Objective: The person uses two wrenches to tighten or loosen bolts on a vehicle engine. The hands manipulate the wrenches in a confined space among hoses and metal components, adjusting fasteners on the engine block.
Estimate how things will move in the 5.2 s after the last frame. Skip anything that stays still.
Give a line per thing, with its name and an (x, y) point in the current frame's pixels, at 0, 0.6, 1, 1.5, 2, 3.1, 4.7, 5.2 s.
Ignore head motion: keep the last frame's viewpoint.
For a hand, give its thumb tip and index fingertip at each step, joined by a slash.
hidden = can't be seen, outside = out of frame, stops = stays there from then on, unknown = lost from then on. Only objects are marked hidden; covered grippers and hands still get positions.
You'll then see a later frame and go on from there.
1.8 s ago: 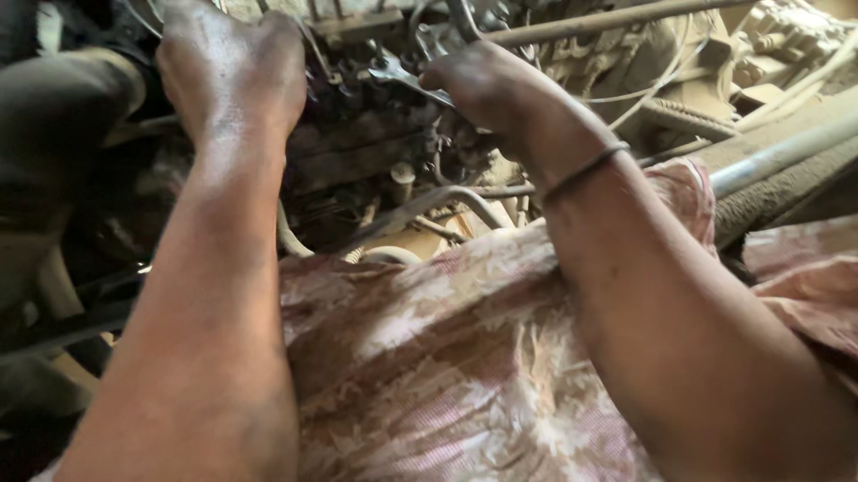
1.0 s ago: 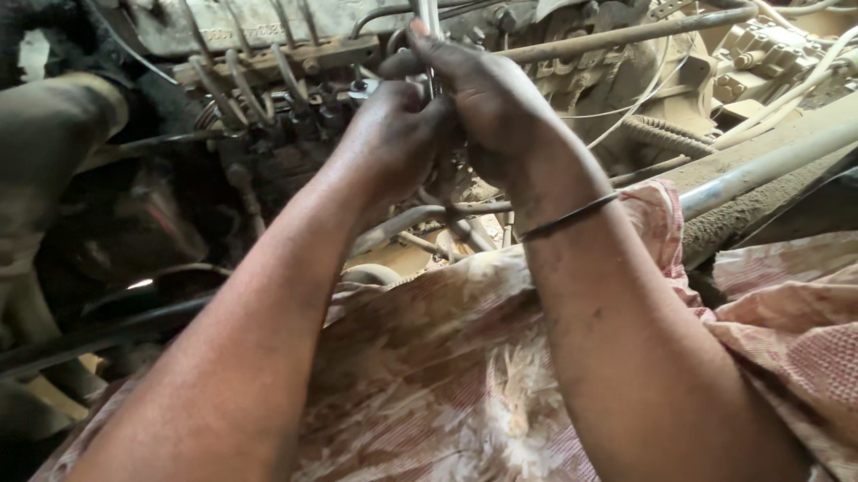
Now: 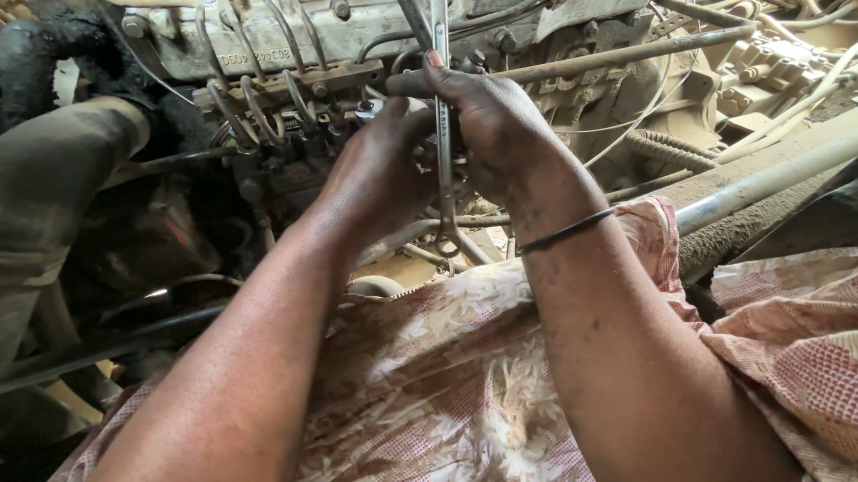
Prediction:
short silver open-ended wrench: (381, 116) (386, 115) (381, 119) (380, 118) (377, 114) (395, 118) (412, 141) (419, 148)
long offset ring wrench: (442, 114) (515, 100) (547, 94) (570, 95) (591, 120) (588, 147) (570, 195) (570, 219)
left hand: (444, 172)/(454, 129) (446, 178)/(459, 133) (482, 195)/(453, 139) (439, 174)/(450, 149) (439, 169)/(453, 139) (493, 187)/(462, 139) unknown
right hand: (435, 59)/(395, 90) (557, 14)/(515, 46) (615, 44)/(562, 61) (616, 60)/(562, 82) (705, 94)/(651, 83) (706, 108)/(683, 118) (690, 184)/(664, 160) (688, 222)/(654, 193)

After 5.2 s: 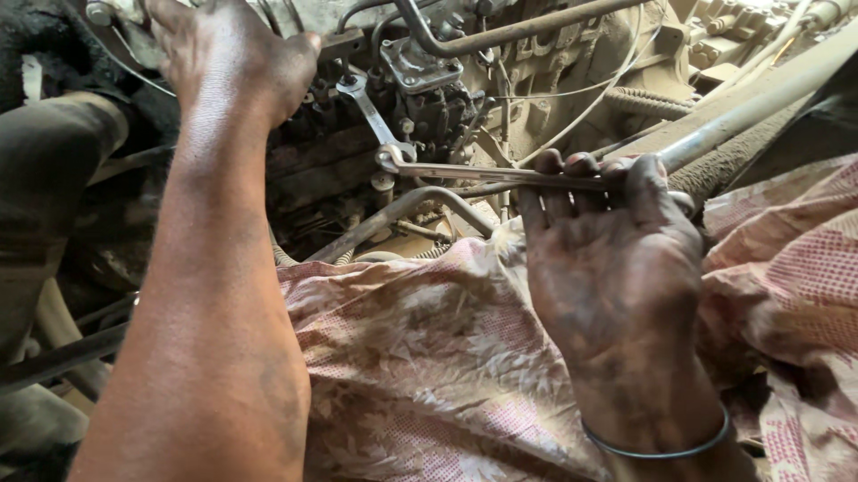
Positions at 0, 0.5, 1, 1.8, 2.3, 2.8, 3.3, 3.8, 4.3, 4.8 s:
short silver open-ended wrench: (374, 119) (354, 129) (333, 131) (334, 106) (334, 111) (332, 117) (332, 113) (329, 114) (344, 136) (314, 133)
long offset ring wrench: (534, 178) (502, 206) (476, 202) (487, 199) (485, 205) (491, 200) (489, 208) (482, 214) (476, 220) (407, 219)
right hand: (649, 169)/(612, 143) (647, 198)/(590, 204) (620, 199)/(565, 181) (601, 198)/(572, 195) (639, 142)/(603, 159) (626, 116)/(590, 127) (566, 154)/(493, 164) (504, 197)/(452, 162) (505, 217)/(455, 164) (466, 232)/(421, 208)

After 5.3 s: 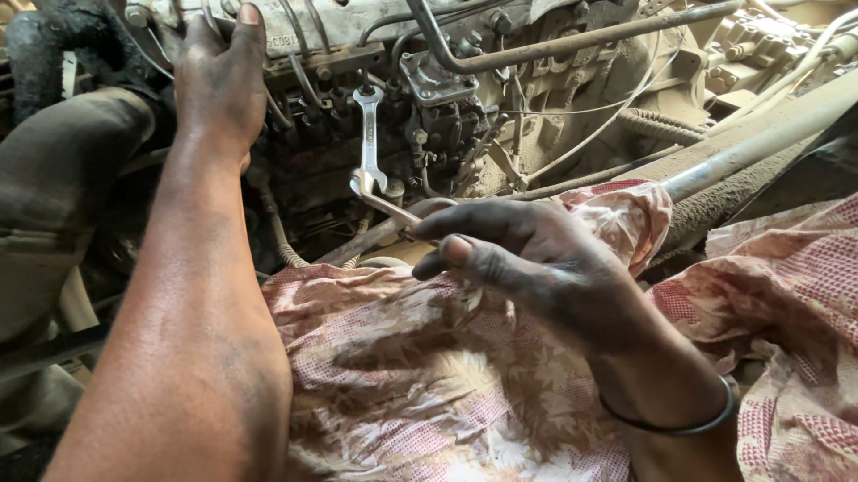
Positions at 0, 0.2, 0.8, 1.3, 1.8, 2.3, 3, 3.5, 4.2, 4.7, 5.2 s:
short silver open-ended wrench: (369, 138) (367, 140) (357, 141) (350, 142) (347, 137) (344, 137) (345, 135) (340, 128) (344, 129) (346, 150) (350, 129)
long offset ring wrench: (422, 228) (409, 225) (379, 224) (364, 228) (344, 224) (319, 210) (305, 188) (294, 184) (300, 205) (333, 342) (316, 321)
left hand: (246, 11)/(240, 23) (249, 13)/(241, 22) (255, 17)/(232, 17) (269, 21)/(244, 25) (271, 21)/(241, 16) (275, 21)/(240, 17) (279, 19)/(250, 22) (277, 18)/(254, 14) (323, 129)/(329, 152) (324, 151)/(330, 179) (337, 144)/(340, 167)
right hand: (458, 252)/(421, 234) (444, 250)/(407, 239) (399, 242)/(364, 248) (376, 243)/(354, 258) (348, 236)/(325, 254) (305, 236)/(290, 239) (250, 228)/(265, 218) (244, 231)/(262, 220) (257, 280)/(251, 277) (276, 250)/(270, 259) (371, 109)/(350, 114)

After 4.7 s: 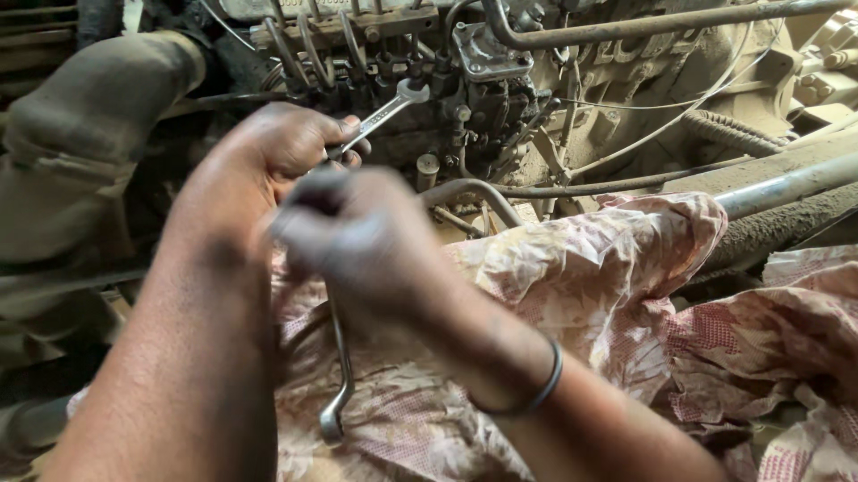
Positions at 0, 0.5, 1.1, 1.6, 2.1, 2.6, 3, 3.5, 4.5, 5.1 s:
short silver open-ended wrench: (374, 120) (381, 98) (444, 72) (398, 57) (387, 60) (411, 103) (384, 112) (370, 121) (391, 58) (380, 65)
long offset ring wrench: (337, 315) (322, 291) (303, 260) (312, 258) (323, 270) (328, 273) (335, 273) (328, 276) (338, 282) (344, 285)
left hand: (351, 119)/(354, 149) (365, 113)/(364, 138) (336, 146)/(341, 156) (345, 145)/(343, 162) (363, 172)/(349, 167) (359, 176)/(344, 165) (362, 191)/(347, 185) (355, 198)/(353, 178) (350, 200)/(338, 211) (354, 201)/(340, 211)
right hand: (282, 215)/(277, 224) (405, 80)/(383, 82) (439, 62)/(416, 53) (428, 59)/(435, 54) (413, 42)/(427, 38) (387, 82)/(410, 88) (355, 83)/(354, 99) (396, 135)/(394, 125) (404, 56)/(429, 51) (379, 57)/(420, 51)

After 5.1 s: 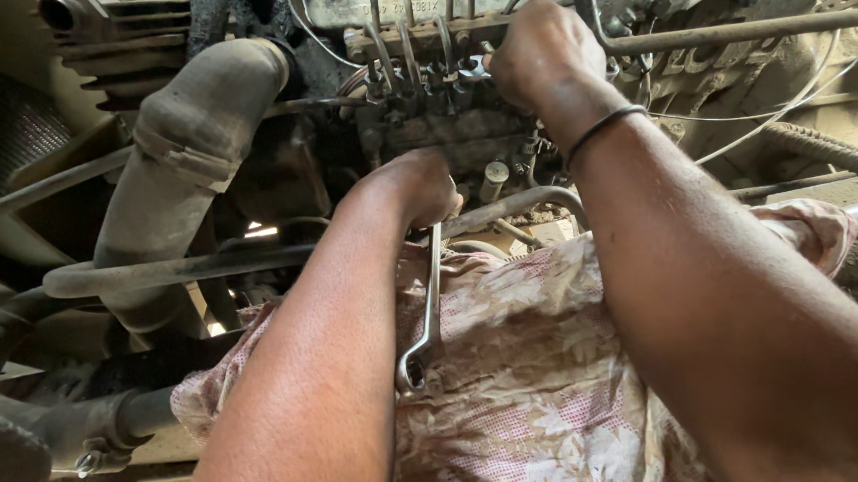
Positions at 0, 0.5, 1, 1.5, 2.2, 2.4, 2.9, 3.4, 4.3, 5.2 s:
short silver open-ended wrench: (485, 72) (473, 133) (498, 72) (497, 68) (500, 67) (493, 63) (482, 79) (503, 86) (489, 81) (456, 127)
left hand: (451, 201)/(434, 210) (438, 196)/(438, 196) (434, 198)/(425, 205) (449, 202)/(429, 205) (453, 204)/(429, 208) (452, 204)/(426, 208) (448, 208)/(429, 210) (445, 210)/(429, 213) (446, 202)/(434, 204) (430, 203)/(428, 203)
right hand: (487, 66)/(525, 60) (451, 86)/(448, 103) (523, 99)/(525, 100) (524, 69)/(538, 65) (537, 92)/(533, 78) (532, 88)/(528, 73) (508, 100)/(517, 92) (531, 96)/(537, 87) (519, 97)/(528, 92) (454, 89)/(445, 96)

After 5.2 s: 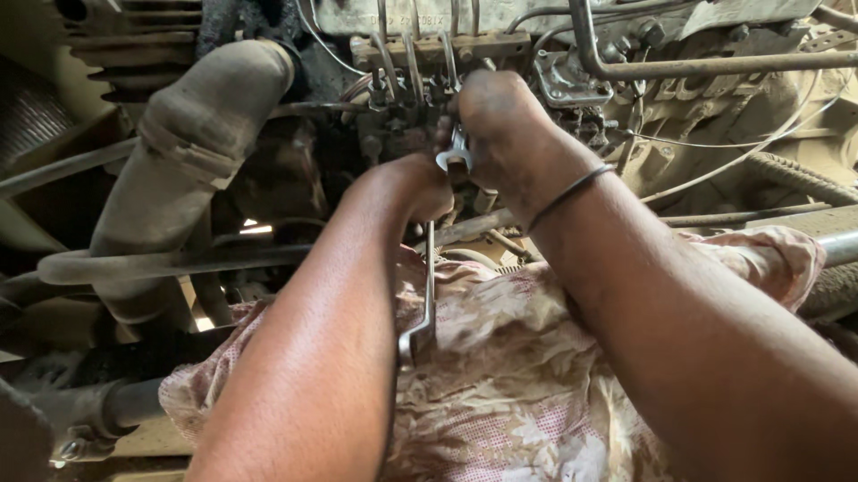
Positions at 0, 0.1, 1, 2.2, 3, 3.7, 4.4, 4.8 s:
short silver open-ended wrench: (459, 134) (460, 142) (494, 84) (474, 130) (497, 87) (495, 82) (479, 88) (485, 85)
long offset ring wrench: (430, 270) (426, 274) (420, 283) stops
left hand: (430, 206)/(428, 207) (428, 207)/(425, 208) (437, 205)/(427, 214) (427, 207)/(427, 210) (435, 208)/(426, 215) (455, 209)/(435, 211) stops
right hand: (458, 97)/(450, 103) (460, 100)/(448, 108) (527, 84)/(531, 82) (472, 96)/(464, 107) (502, 83)/(539, 83) (499, 77)/(530, 77) (497, 116)/(509, 111) (506, 113)/(516, 108)

